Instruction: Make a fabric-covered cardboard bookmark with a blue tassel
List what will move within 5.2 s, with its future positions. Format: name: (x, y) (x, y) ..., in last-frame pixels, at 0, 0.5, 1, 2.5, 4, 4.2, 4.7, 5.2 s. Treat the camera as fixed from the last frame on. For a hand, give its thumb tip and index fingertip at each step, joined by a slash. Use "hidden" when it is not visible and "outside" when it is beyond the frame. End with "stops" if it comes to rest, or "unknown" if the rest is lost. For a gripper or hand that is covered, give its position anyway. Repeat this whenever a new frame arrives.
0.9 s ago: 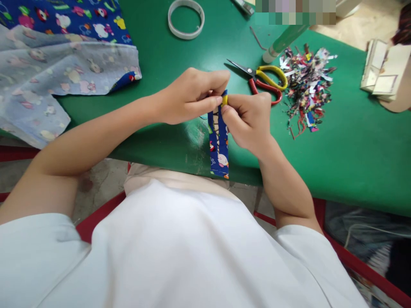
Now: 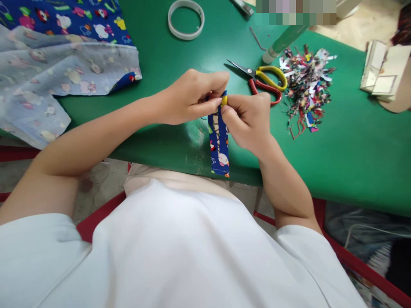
blue patterned fabric-covered cardboard bookmark: (218, 135) (217, 134) (217, 134) (220, 127) (243, 110) (237, 102) (244, 77) (232, 76)
left hand: (228, 90)/(209, 102) (221, 97)/(218, 95) (216, 94)/(215, 102) (231, 79)/(222, 90) (233, 81)/(227, 78) (231, 76)/(227, 76) (234, 57)/(224, 51) (229, 67)/(227, 63)
right hand: (224, 107)/(238, 120) (219, 104)/(238, 117) (219, 103)/(238, 118) (220, 94)/(235, 118) (230, 83)/(231, 102) (230, 78)/(233, 96) (234, 46)/(238, 73) (228, 68)/(236, 77)

